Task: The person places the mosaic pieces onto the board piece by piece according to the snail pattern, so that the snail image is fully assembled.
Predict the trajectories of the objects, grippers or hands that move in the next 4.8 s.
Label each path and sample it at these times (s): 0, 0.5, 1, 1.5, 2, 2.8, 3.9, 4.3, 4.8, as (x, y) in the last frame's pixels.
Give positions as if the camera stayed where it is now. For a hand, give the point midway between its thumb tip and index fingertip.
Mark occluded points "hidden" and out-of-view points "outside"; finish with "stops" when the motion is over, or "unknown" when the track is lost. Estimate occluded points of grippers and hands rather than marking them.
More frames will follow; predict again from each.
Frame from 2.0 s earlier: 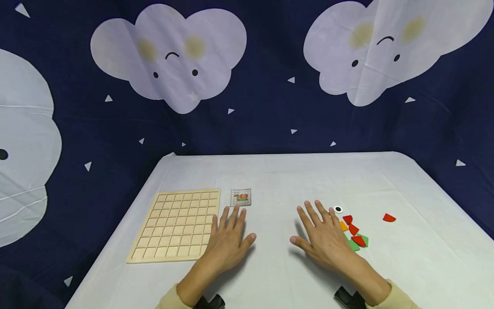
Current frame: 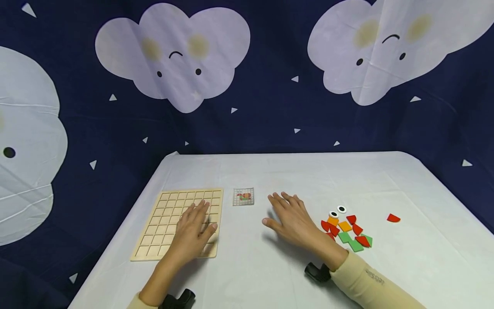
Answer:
wooden grid board: (181, 223) (181, 223) (181, 223) (181, 223) (181, 223) (181, 223) (182, 223) (187, 223) (204, 225)
snail pattern card: (243, 197) (243, 197) (243, 197) (243, 197) (243, 197) (244, 197) (243, 197) (248, 198) (265, 199)
left hand: (212, 214) (203, 211) (192, 210) (179, 210) (165, 211) (152, 218) (152, 223) (156, 224) (172, 225)
right hand: (267, 208) (261, 205) (257, 202) (250, 200) (247, 198) (246, 196) (244, 198) (249, 199) (266, 201)

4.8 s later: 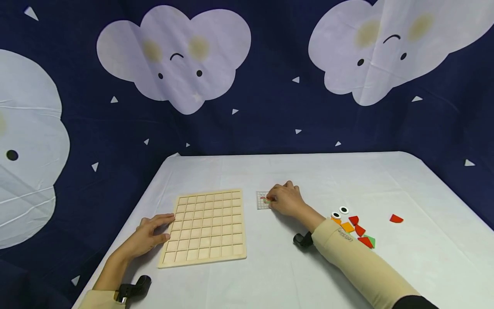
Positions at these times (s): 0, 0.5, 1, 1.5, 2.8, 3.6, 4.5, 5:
wooden grid board: (206, 227) (227, 227) (245, 227) (263, 226) (280, 223) stops
snail pattern card: (267, 200) (282, 202) (296, 202) (309, 201) (324, 200) stops
left hand: (174, 227) (194, 227) (212, 227) (229, 225) (247, 222) stops
right hand: (268, 202) (285, 204) (299, 204) (313, 203) (326, 201) (329, 198) (352, 209) (360, 221)

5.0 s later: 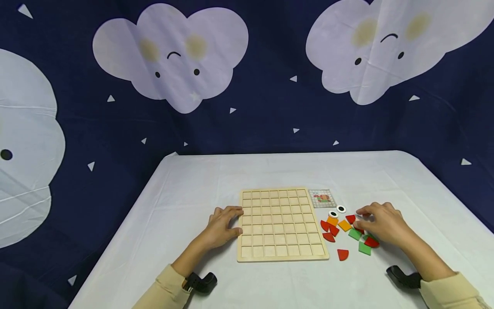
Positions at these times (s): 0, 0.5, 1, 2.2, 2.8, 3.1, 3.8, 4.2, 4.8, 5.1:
red quarter-circle piece: (350, 219) (349, 218) (349, 215) (343, 212) (313, 207) (300, 206) (296, 207) stops
right hand: (357, 221) (351, 220) (350, 215) (341, 213) (312, 207) (299, 207) (294, 209) stops

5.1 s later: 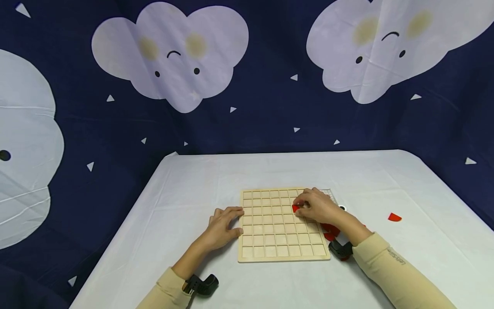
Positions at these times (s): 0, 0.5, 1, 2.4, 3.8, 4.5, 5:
red quarter-circle piece: (344, 255) (344, 255) (344, 255) (343, 255) (299, 218) stops
right hand: (296, 209) (318, 210) (337, 232) (342, 258) (298, 219) stops

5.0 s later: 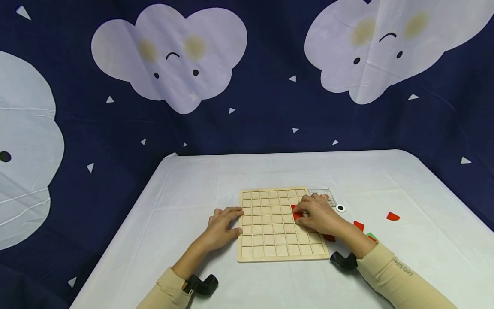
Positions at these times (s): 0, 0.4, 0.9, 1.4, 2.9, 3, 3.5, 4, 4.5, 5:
orange square piece: hidden hidden hidden (344, 224) (340, 223) (335, 220) (302, 211) (287, 207) stops
right hand: (295, 219) (303, 214) (332, 215) (343, 225) (346, 225) (341, 223) (307, 213) (290, 209) stops

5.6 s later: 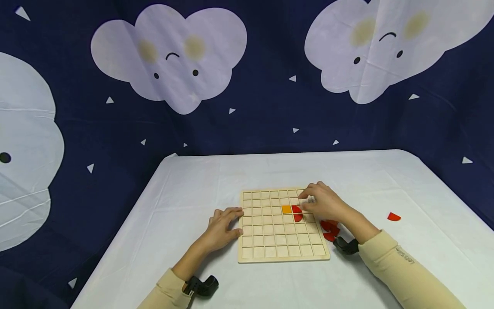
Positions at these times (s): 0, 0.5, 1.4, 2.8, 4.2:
orange square piece: hidden hidden (340, 223) (292, 213) (287, 218)
right hand: (301, 204) (326, 214) (341, 225) (294, 215) (289, 220)

